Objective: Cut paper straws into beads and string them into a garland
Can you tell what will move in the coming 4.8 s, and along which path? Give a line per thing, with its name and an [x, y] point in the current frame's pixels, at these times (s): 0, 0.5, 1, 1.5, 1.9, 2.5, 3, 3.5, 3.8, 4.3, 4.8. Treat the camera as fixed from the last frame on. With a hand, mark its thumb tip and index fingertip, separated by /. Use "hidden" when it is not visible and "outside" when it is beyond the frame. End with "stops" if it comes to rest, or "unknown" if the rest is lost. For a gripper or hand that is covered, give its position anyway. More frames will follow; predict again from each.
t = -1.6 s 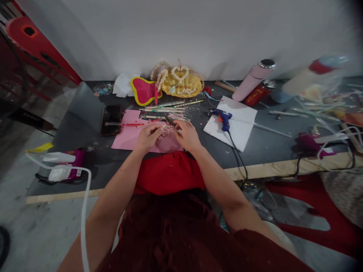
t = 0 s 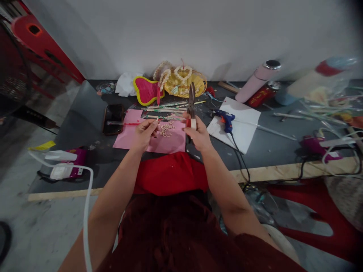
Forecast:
metal shears with red handles: [192, 108] [171, 124] stops
left hand: [158, 122]/[158, 124] [151, 118]/[153, 120] [155, 122]/[157, 123] [155, 123]/[157, 126] [157, 124]/[157, 129] [157, 126]/[158, 129] [157, 126]/[157, 132] [156, 125]/[157, 128] stops
right hand: [185, 128]/[182, 115] [182, 139]/[174, 129] [182, 139]/[174, 129] [180, 136]/[176, 123] [177, 134]/[177, 123] [179, 136]/[176, 122] stops

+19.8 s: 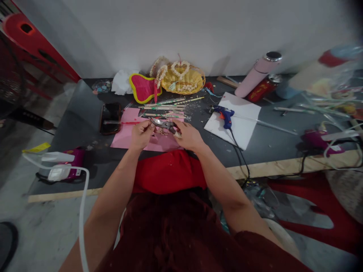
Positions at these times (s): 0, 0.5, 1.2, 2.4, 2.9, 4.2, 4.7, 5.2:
metal shears with red handles: [168, 125] [168, 126] [169, 124] [169, 123] [169, 122] [169, 123] [170, 123] [177, 118]
right hand: [175, 134]/[172, 120] [173, 134]/[171, 122] [174, 134]/[173, 117] [172, 133]/[173, 118] [172, 133]/[172, 117] [172, 134]/[172, 118] [174, 132]/[172, 119] [178, 128]/[179, 114]

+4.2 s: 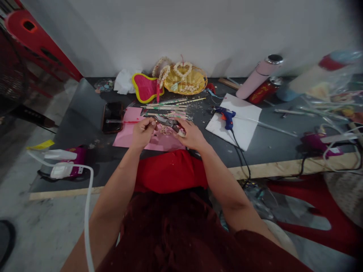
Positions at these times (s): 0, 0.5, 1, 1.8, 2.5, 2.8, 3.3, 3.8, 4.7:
metal shears with red handles: [171, 123] [172, 123] [179, 117] [171, 124] stops
right hand: [174, 134]/[174, 118] [176, 132]/[174, 119] [180, 128]/[181, 114] [176, 134]/[176, 118] [175, 134]/[176, 118] [175, 133]/[176, 118] [174, 134]/[176, 118] [173, 134]/[174, 120] [176, 134]/[176, 117]

